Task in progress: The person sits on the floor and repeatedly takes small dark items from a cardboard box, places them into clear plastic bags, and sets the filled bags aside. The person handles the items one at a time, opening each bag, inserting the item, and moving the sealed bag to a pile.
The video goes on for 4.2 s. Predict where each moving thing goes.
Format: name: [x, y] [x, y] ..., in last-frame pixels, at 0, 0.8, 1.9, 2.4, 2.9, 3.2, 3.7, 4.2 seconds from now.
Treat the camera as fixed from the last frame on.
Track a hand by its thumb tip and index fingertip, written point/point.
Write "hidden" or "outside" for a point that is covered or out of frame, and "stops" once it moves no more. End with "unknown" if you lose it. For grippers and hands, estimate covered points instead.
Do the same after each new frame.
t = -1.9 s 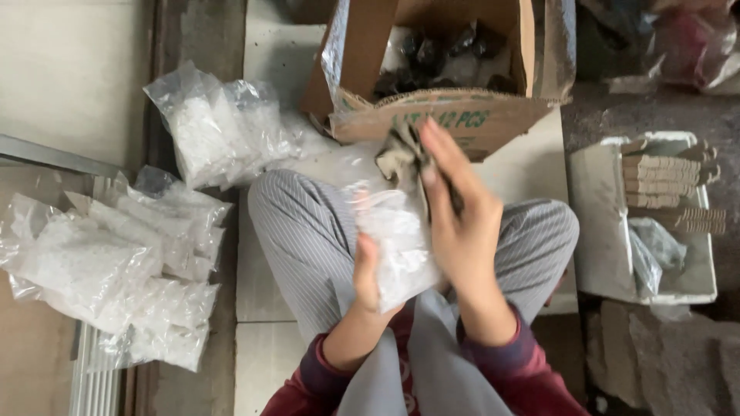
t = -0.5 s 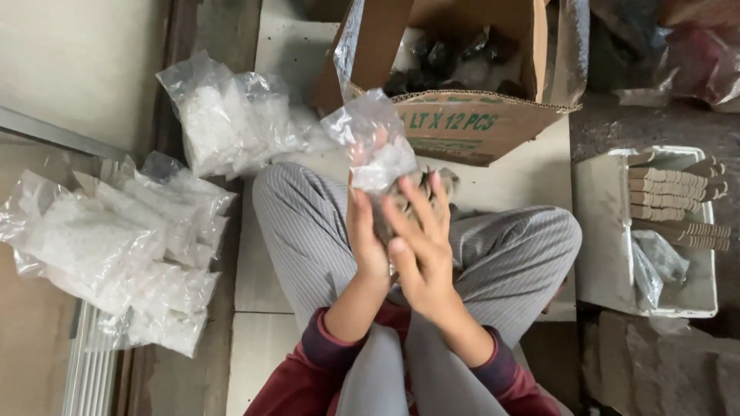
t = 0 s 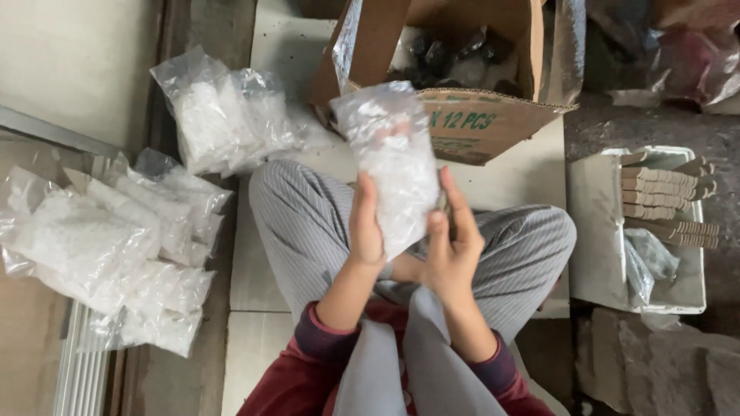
olive-grey cloth: [444, 210] [427, 201] [151, 334] [266, 298] [450, 244] [524, 250] [534, 38] hidden
clear bag of white granules: [391, 168] [371, 178] [127, 328] [134, 337] stops
open cardboard box: [446, 75] [446, 75] [446, 75] [446, 75] [446, 75] [446, 75] [441, 70] [436, 88]
left hand: [369, 162]/[379, 139] [361, 197]/[353, 198] [103, 352]/[94, 342] [113, 327]/[79, 347] [163, 252]/[146, 251] [234, 238]/[227, 227] [443, 105]/[443, 76] [440, 82]/[449, 89]
right hand: [437, 209]/[448, 174] [432, 229]/[430, 195] [151, 339]/[124, 344] [260, 294]/[250, 283] [448, 231]/[443, 231] [513, 221]/[506, 214] [524, 14]/[514, 5] [447, 116]/[448, 121]

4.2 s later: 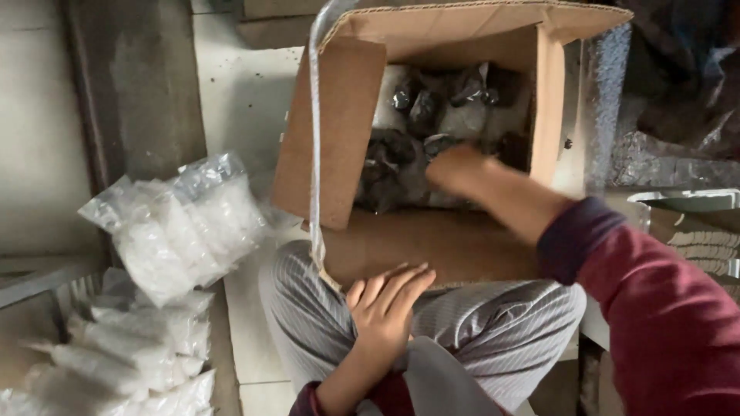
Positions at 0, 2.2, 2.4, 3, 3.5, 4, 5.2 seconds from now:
olive-grey cloth: hidden hidden hidden [587, 312] outside outside outside
clear bag of white granules: hidden [450, 188] [457, 194] [510, 270] outside outside outside
open cardboard box: [428, 144] [432, 168] stops
right hand: [442, 182]/[443, 184] [483, 188]/[457, 169] [480, 201]/[470, 174] [519, 286]/[582, 294] outside outside outside

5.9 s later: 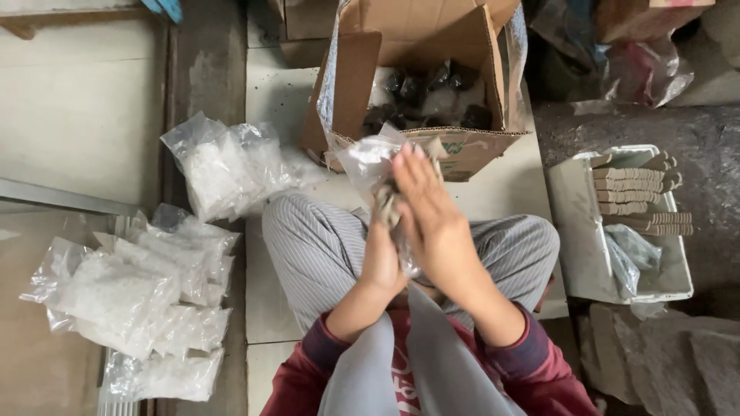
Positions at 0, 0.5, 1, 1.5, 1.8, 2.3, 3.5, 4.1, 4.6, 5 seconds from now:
olive-grey cloth: [399, 191] [423, 216] [422, 194] [393, 220] [376, 232] [387, 209] [431, 214] [408, 218] [464, 172] [438, 219]
clear bag of white granules: [376, 173] [369, 191] [395, 225] [366, 178] [376, 176] [361, 184] [384, 197] [409, 242] [428, 268] [409, 241]
left hand: [370, 192]/[398, 173] [337, 177]/[362, 151] [375, 197]/[394, 193] [346, 184]/[364, 157] [336, 202]/[397, 177] [347, 194]/[365, 170] [354, 186]/[398, 170] [398, 230]/[419, 230] [405, 257]/[429, 259] [387, 238]/[411, 218]
right hand: [404, 203]/[394, 161] [435, 235]/[431, 214] [427, 199]/[418, 169] [401, 246]/[390, 218] [378, 239]/[358, 216] [413, 223]/[405, 187] [435, 236]/[428, 226] [414, 242]/[404, 205] [474, 156]/[466, 163] [425, 210]/[429, 198]

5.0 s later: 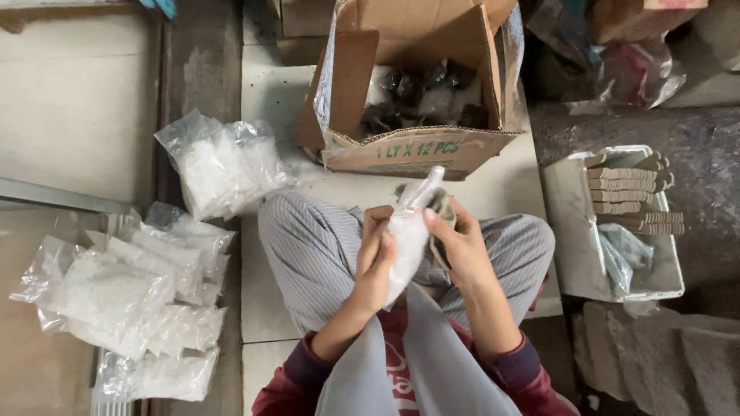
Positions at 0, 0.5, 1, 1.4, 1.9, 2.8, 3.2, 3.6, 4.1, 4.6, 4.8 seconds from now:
olive-grey cloth: [437, 220] [453, 247] [505, 227] [420, 231] [421, 226] [409, 228] [418, 220] [421, 232] [431, 232] [448, 230] [442, 225]
clear bag of white granules: [407, 240] [405, 242] [398, 230] [393, 249] [393, 253] [389, 258] [397, 247] [395, 260] [407, 259] [406, 246] [404, 248]
left hand: [386, 237]/[410, 218] [389, 217]/[400, 215] [400, 222]/[397, 218] [398, 225]/[402, 226] [384, 231]/[394, 235] [386, 229]/[391, 233] [393, 226]/[392, 232] [396, 218]/[394, 230] [396, 225]/[390, 235] [394, 215]/[392, 231] [398, 214]/[399, 229]
right hand: [424, 210]/[428, 199] [433, 229]/[436, 233] [491, 240]/[537, 210] [420, 242]/[419, 196] [421, 235]/[412, 189] [425, 234]/[409, 178] [430, 227]/[413, 176] [430, 242]/[405, 191] [428, 243]/[411, 204] [433, 221]/[422, 205] [422, 208]/[416, 199]

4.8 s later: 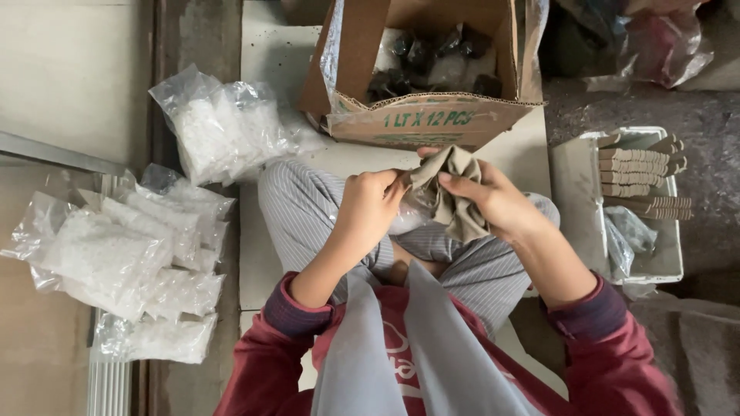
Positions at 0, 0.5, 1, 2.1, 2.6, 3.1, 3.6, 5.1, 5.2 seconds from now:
olive-grey cloth: [451, 191] [464, 202] [456, 203] [417, 196] [439, 174] [490, 172] [364, 237] [412, 185] [421, 176]
clear bag of white granules: [409, 215] [419, 225] [413, 230] [440, 186] [420, 214] [404, 226] [408, 195] [349, 210] [352, 199]
left hand: [404, 179]/[405, 196] [411, 179]/[407, 201] [413, 181]/[404, 205] [414, 178]/[433, 190] [414, 173]/[436, 184] [378, 180]/[404, 209] [372, 191]/[389, 162] [278, 176]/[304, 171] [324, 183]/[329, 164]
right hand: [432, 172]/[424, 163] [444, 194]/[439, 185] [430, 220]/[424, 192] [420, 206]/[428, 158] [436, 170]/[437, 153] [514, 156]/[495, 129] [362, 268]/[351, 195] [420, 147]/[401, 173] [442, 142]/[416, 174]

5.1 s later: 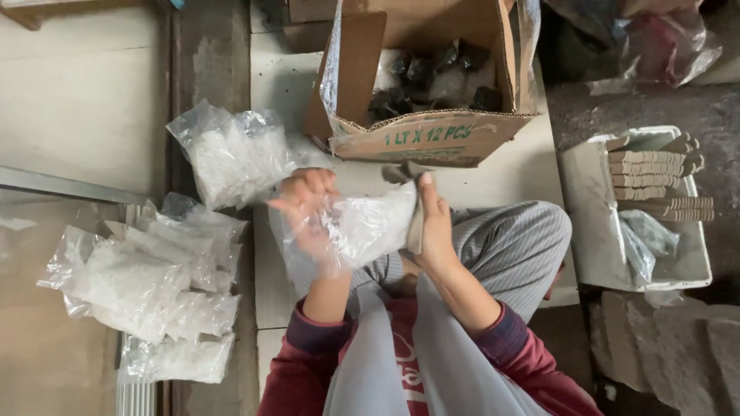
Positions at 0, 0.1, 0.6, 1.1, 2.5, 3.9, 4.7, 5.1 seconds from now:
olive-grey cloth: [413, 202] [421, 193] [446, 186] [429, 180] [189, 360] [496, 45] [471, 67] [496, 78]
clear bag of white granules: [353, 229] [356, 218] [355, 210] [334, 204] [132, 364] hidden hidden hidden
open cardboard box: [423, 79] [423, 79] [423, 79] [423, 79] [423, 79] [424, 100] [424, 86] [425, 82]
left hand: [283, 200]/[308, 194] [330, 203]/[335, 184] [366, 225]/[348, 184] [333, 212]/[328, 181] [165, 363]/[133, 362] [415, 122]/[421, 125] [408, 124]/[415, 119] [395, 123]/[407, 90]
right hand: [418, 165]/[403, 190] [439, 160]/[417, 191] [446, 186]/[436, 225] [440, 194]/[438, 192] [212, 356]/[178, 350] [449, 68]/[445, 71] [457, 48]/[457, 63] [467, 84]/[476, 96]

